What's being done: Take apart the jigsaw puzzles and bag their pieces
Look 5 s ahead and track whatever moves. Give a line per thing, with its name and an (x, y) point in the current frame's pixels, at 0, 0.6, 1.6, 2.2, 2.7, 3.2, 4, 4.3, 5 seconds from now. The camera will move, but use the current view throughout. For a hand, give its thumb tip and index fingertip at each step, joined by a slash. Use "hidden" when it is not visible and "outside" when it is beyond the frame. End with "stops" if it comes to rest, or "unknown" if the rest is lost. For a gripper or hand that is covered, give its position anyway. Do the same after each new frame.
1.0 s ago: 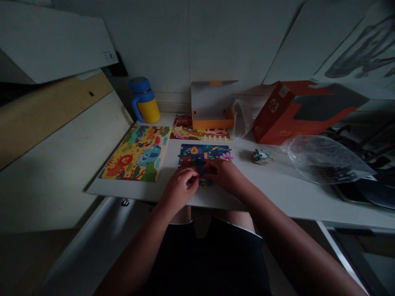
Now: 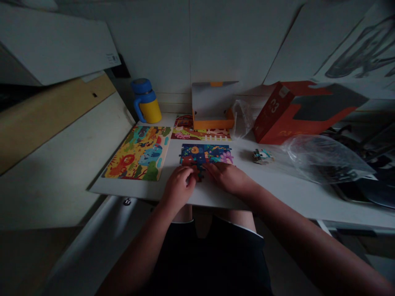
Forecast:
bunch of teal and multicolored puzzle pieces: (200, 173) (194, 168) (195, 177) (191, 171) (192, 169) (202, 167) (208, 172) (259, 148) (269, 157)
left hand: (191, 175)/(196, 173) (195, 172)/(195, 171) (182, 168)/(184, 164) (189, 183)/(190, 170) (192, 175)/(191, 178) (200, 171)/(199, 174) (203, 179)/(205, 169) (204, 180)/(206, 171) (206, 182)/(209, 177)
right hand: (209, 174)/(205, 168) (196, 177)/(189, 166) (200, 178)/(199, 170) (200, 178)/(199, 173) (201, 174)/(197, 168) (211, 177)/(208, 163) (214, 176)/(212, 172) (261, 150)/(259, 150) (272, 153)/(270, 154)

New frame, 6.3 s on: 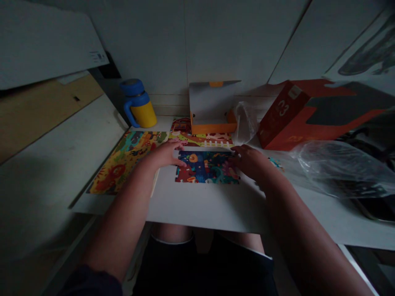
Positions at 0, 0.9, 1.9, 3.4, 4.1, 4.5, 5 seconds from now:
bunch of dark blue, orange and pink puzzle pieces: hidden (230, 152) (215, 152) (226, 161) (215, 156) (216, 153) (212, 152)
left hand: (184, 166)/(184, 153) (190, 155)/(188, 149) (207, 157)/(213, 150) (194, 161)/(192, 153) (194, 161)/(191, 151) (197, 154)/(197, 147) (205, 154)/(204, 150)
right hand: (230, 158)/(230, 152) (227, 155)/(229, 149) (213, 153)/(219, 151) (220, 164)/(221, 165) (214, 162)/(220, 154) (217, 158)/(217, 154) (211, 154)/(220, 150)

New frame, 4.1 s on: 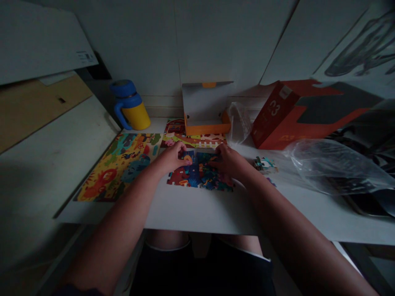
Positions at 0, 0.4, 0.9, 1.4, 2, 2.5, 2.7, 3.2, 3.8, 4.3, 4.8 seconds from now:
blue ocean jigsaw puzzle: (201, 171) (201, 172) (201, 174) (201, 174) (207, 175) (207, 176) (206, 177) (205, 178) (205, 175) (202, 173) (208, 178)
bunch of dark blue, orange and pink puzzle pieces: (210, 157) (211, 154) (207, 153) (209, 152) (218, 148) (219, 151) (219, 151) (220, 151) (225, 152) (225, 165) (225, 171)
left hand: (189, 163)/(186, 152) (192, 155)/(191, 148) (200, 155)/(198, 151) (204, 153)/(200, 152) (207, 185)/(212, 168) (201, 180)/(216, 171) (202, 183)/(215, 174) (203, 187)/(215, 175) (200, 184)/(205, 172) (185, 169)/(183, 160) (213, 187)/(217, 177)
right hand: (210, 163)/(215, 154) (212, 159)/(212, 155) (205, 155)/(214, 150) (205, 155)/(213, 152) (221, 147)/(221, 147) (222, 150)/(224, 152) (221, 150)/(224, 152) (222, 149)/(224, 152) (228, 149)/(228, 150) (225, 164)/(227, 164) (228, 169)/(228, 170)

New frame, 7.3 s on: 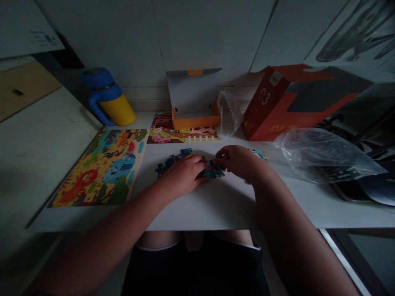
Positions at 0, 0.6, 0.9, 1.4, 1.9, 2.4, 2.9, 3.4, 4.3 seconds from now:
blue ocean jigsaw puzzle: (195, 167) (194, 166) (192, 165) (190, 165) (190, 164) (185, 161) (181, 161) (178, 161) (177, 161)
bunch of dark blue, orange and pink puzzle pieces: (216, 164) (215, 163) (212, 163) (211, 167) (210, 168) (209, 166) (209, 165) (208, 166) (212, 162)
left hand: (207, 179)/(209, 170) (202, 177)/(204, 169) (199, 178)/(201, 172) (200, 178)/(201, 171) (200, 178)/(200, 171) (202, 173)/(200, 170) (201, 171)/(200, 170) (203, 168)/(203, 167) (205, 167)/(205, 165)
right hand: (218, 159)/(217, 159) (216, 164)/(212, 160) (209, 166)/(202, 164) (212, 178)/(211, 164) (210, 181)/(209, 165) (207, 174)/(206, 166) (212, 169)/(211, 168) (210, 172)/(208, 167) (218, 159)/(212, 159)

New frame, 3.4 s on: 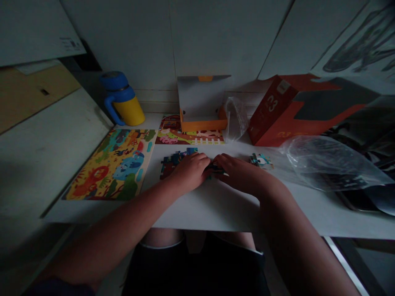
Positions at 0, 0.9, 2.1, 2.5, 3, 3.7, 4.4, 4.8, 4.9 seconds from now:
bunch of dark blue, orange and pink puzzle pieces: (215, 168) (218, 164) (276, 179) (263, 179) stops
bunch of navy puzzle pieces: hidden hidden hidden hidden hidden (180, 157) (195, 151) (218, 149) (219, 151)
left hand: (210, 170)/(209, 169) (211, 168)/(211, 167) (210, 168)/(209, 154) (208, 167)/(207, 156) (182, 145)/(184, 144) (176, 164)/(175, 158) (191, 155)/(196, 143) (172, 150)/(174, 148) (170, 151)/(169, 147)
right hand: (216, 174)/(214, 169) (224, 161)/(219, 161) (278, 179)/(277, 173) (264, 178)/(268, 174) (264, 177)/(268, 176) (194, 155)/(198, 159) (202, 151)/(197, 150) (222, 146)/(218, 142) (223, 148)/(219, 144)

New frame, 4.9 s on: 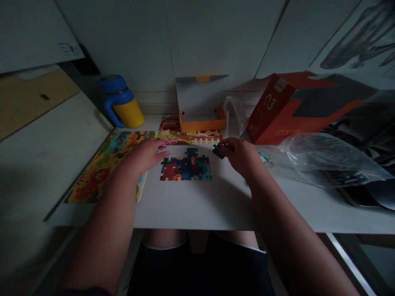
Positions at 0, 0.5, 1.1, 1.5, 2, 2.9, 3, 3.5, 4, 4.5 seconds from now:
blue ocean jigsaw puzzle: (186, 168) (192, 168) (193, 170) (194, 171) (191, 173) (191, 173) (191, 173) (191, 173) (194, 171) (194, 170)
bunch of navy puzzle pieces: (219, 150) (216, 152) (202, 158) (201, 157) (198, 159) (199, 151) (199, 151) (208, 151) (213, 157) (209, 169)
left hand: (170, 152)/(169, 148) (202, 173)/(200, 157) (204, 176)/(203, 154) (204, 174)/(202, 156) (195, 163)/(199, 158) (193, 148)/(198, 142) (194, 149)/(200, 143) (198, 155)/(200, 149) (204, 182)/(203, 170) (204, 181)/(203, 165)
right hand: (223, 148)/(219, 144) (221, 149)/(218, 147) (209, 156)/(202, 154) (209, 159)/(203, 152) (208, 162)/(202, 160) (204, 151)/(206, 147) (204, 151)/(206, 147) (213, 151)/(212, 146) (218, 155)/(215, 152) (214, 168)/(208, 164)

